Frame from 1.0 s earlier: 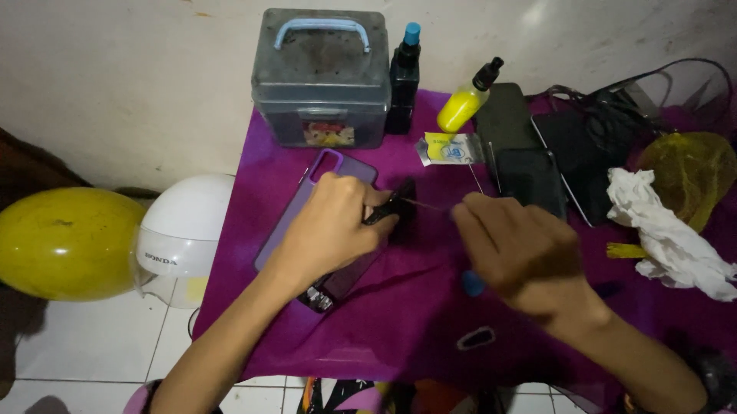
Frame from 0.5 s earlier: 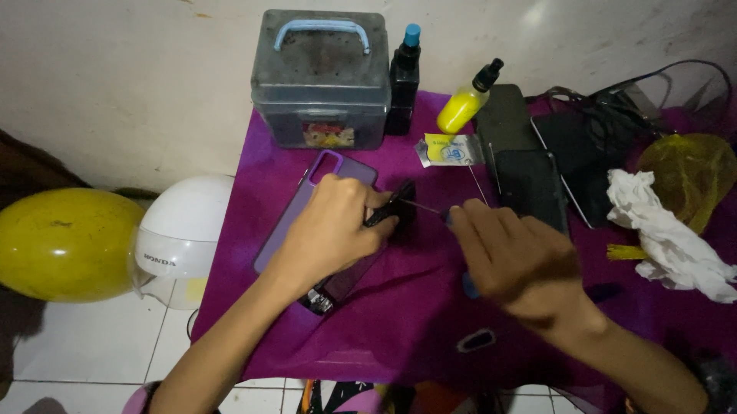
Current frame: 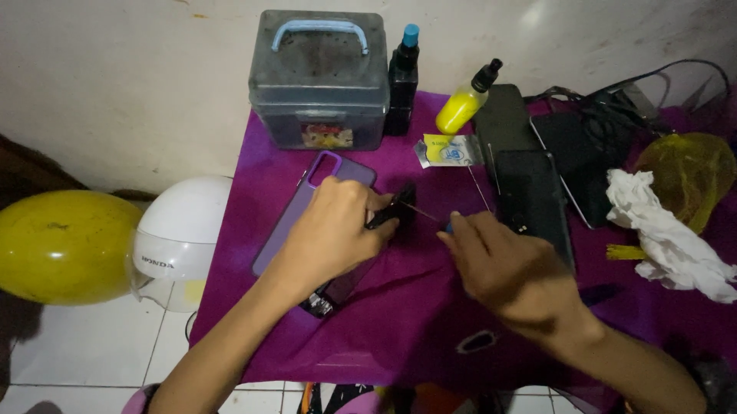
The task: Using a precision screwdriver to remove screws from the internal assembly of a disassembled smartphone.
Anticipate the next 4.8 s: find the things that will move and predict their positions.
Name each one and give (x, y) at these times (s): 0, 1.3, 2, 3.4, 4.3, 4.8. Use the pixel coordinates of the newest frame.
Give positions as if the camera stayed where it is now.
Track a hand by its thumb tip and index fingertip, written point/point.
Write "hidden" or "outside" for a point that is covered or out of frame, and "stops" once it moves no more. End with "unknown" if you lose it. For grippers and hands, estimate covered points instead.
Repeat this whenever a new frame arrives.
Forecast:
disassembled smartphone with exposed white battery: (359, 262) (362, 264) (378, 253) (405, 306) stops
blue precision screwdriver: (449, 228) (453, 232) (555, 215) (586, 233) (541, 250) (539, 275)
left hand: (394, 223)/(384, 226) (396, 222)/(367, 238) (405, 206)/(410, 221) (451, 281)/(426, 291) (448, 285)/(455, 282) (444, 284)/(446, 283)
right hand: (442, 238)/(451, 222) (449, 234)/(458, 231) (549, 164)/(548, 159) (517, 231)/(504, 216) (474, 266)/(474, 257) (478, 280)/(477, 272)

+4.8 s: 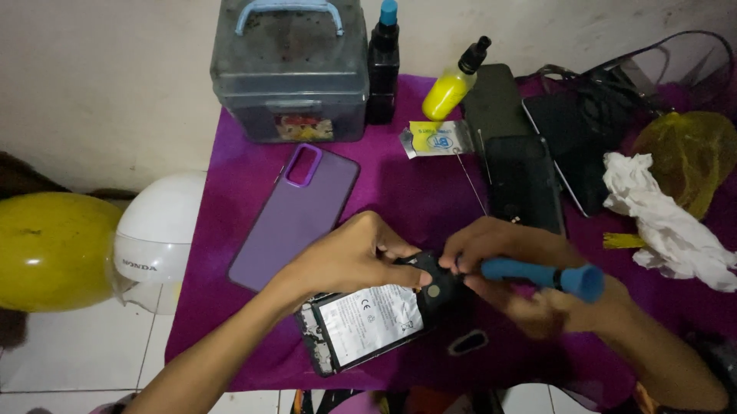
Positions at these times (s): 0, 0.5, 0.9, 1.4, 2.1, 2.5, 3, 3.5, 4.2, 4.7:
blue precision screwdriver: (527, 274) (512, 274) (500, 275) (488, 295) (736, 144) (601, 247) (589, 272) (625, 244) (650, 192) (581, 256)
left hand: (429, 284)/(432, 282) (432, 291)/(401, 293) (429, 291)/(384, 285) (430, 289)/(370, 271) (434, 279)/(433, 285) (435, 289)/(427, 293) (434, 290)/(415, 293) (438, 290)/(419, 291) (442, 294)/(424, 287) (440, 290)/(438, 285)
right hand: (465, 280)/(463, 272) (462, 272)/(448, 270) (449, 280)/(442, 264) (443, 292)/(443, 271) (622, 157)/(624, 165) (544, 266)/(547, 270) (528, 276)/(545, 282) (547, 262)/(554, 266) (563, 227)/(566, 223) (499, 275)/(496, 257)

